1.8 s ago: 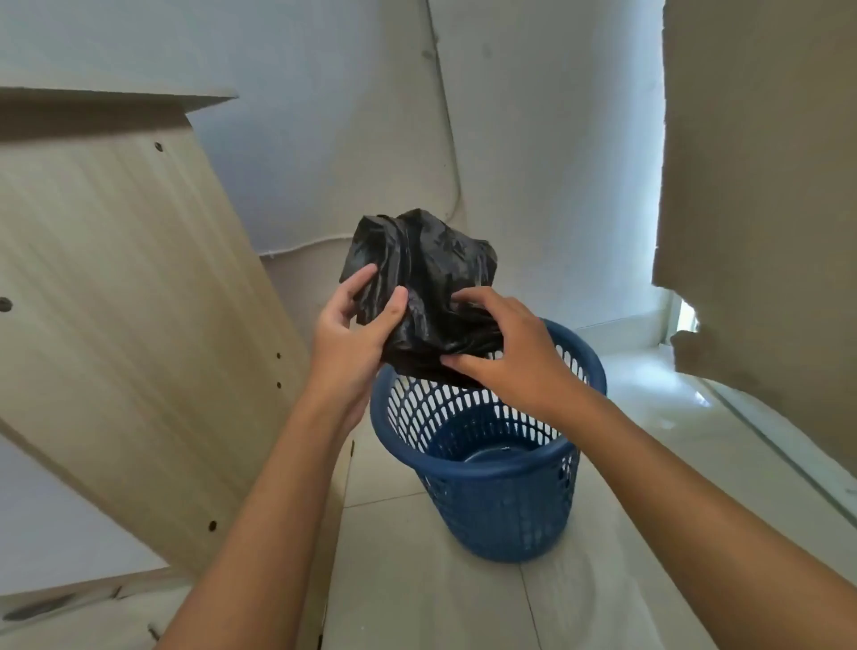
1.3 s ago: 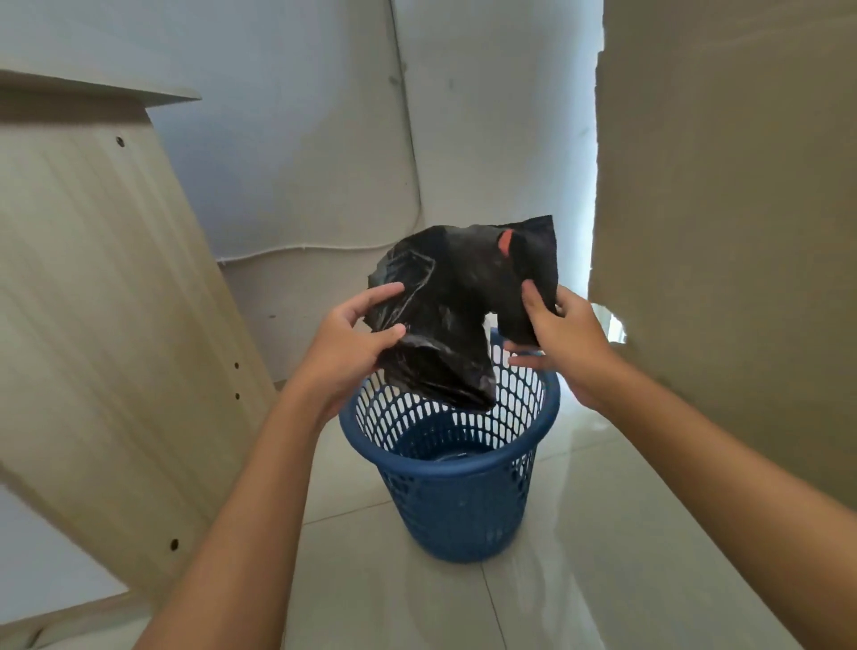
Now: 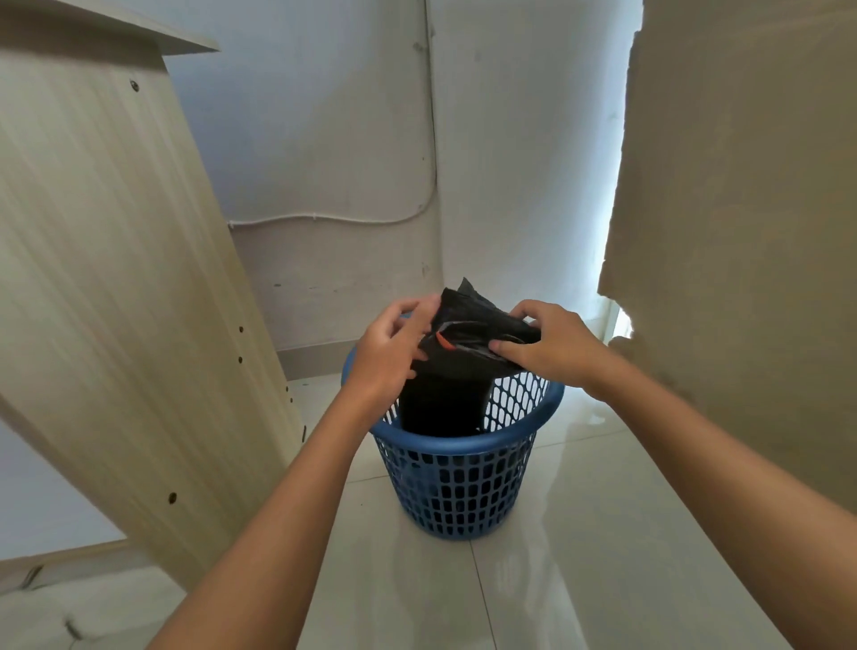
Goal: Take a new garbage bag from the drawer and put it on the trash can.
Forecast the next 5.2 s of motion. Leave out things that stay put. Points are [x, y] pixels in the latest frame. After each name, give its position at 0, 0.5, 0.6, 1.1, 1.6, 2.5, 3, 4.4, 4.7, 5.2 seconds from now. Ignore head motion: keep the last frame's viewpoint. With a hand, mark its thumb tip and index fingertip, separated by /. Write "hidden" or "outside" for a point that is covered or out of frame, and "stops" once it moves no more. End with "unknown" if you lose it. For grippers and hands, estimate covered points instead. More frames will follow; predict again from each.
black garbage bag: [455, 359] [450, 347] [451, 348] [449, 349] [447, 343] [456, 317] [454, 365] [443, 395] [444, 398] [453, 395]
left hand: [437, 299]/[437, 306] [400, 320]/[413, 297] [386, 321]/[406, 302] [353, 317]/[381, 292] [384, 320]/[361, 260] [360, 335]/[316, 242] [316, 381]/[319, 301] [414, 379]/[391, 358] [428, 485]/[422, 462] [395, 465]/[395, 460]
right hand: [490, 342]/[503, 333] [480, 305]/[480, 313] [482, 301]/[476, 317] [526, 322]/[547, 307] [558, 342]/[527, 294] [590, 318]/[561, 262] [572, 386]/[580, 298] [505, 355]/[515, 356] [516, 446]/[490, 431] [590, 453]/[556, 459]

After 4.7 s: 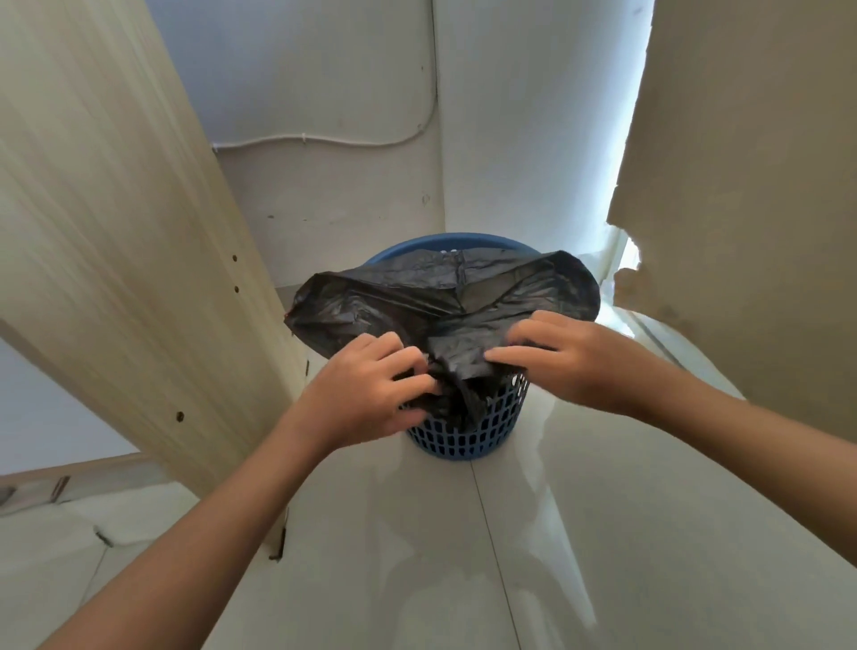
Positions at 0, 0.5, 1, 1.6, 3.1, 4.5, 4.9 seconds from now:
black garbage bag: [447, 319] [456, 319] [454, 322] [456, 327] [471, 338] [456, 309] [458, 314]
left hand: [432, 404]/[425, 383] [398, 387]/[399, 383] [418, 334]/[403, 318] [396, 297]/[402, 276] [386, 235]/[383, 260] [356, 317]/[337, 315] [370, 366]/[385, 370]
right hand: [520, 364]/[494, 350] [593, 375]/[558, 381] [506, 341]/[503, 310] [518, 280]/[521, 299] [484, 251]/[503, 255] [534, 302]/[549, 284] [539, 339]/[512, 352]

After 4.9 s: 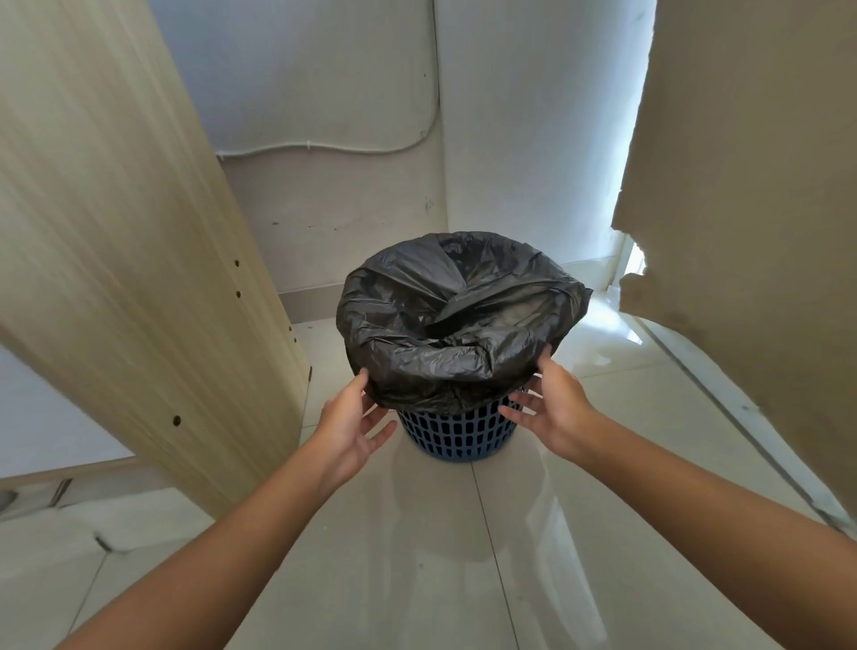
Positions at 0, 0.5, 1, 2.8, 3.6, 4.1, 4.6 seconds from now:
black garbage bag: [458, 319] [461, 319] [466, 318] [470, 345] [473, 361] [474, 371] [472, 304]
left hand: [370, 371]/[385, 375] [377, 388]/[372, 385] [365, 359]/[378, 366] [427, 381]/[439, 359] unknown
right hand: [541, 344]/[513, 357] [545, 386]/[532, 378] [553, 347]/[537, 351] [514, 362]/[503, 349] unknown

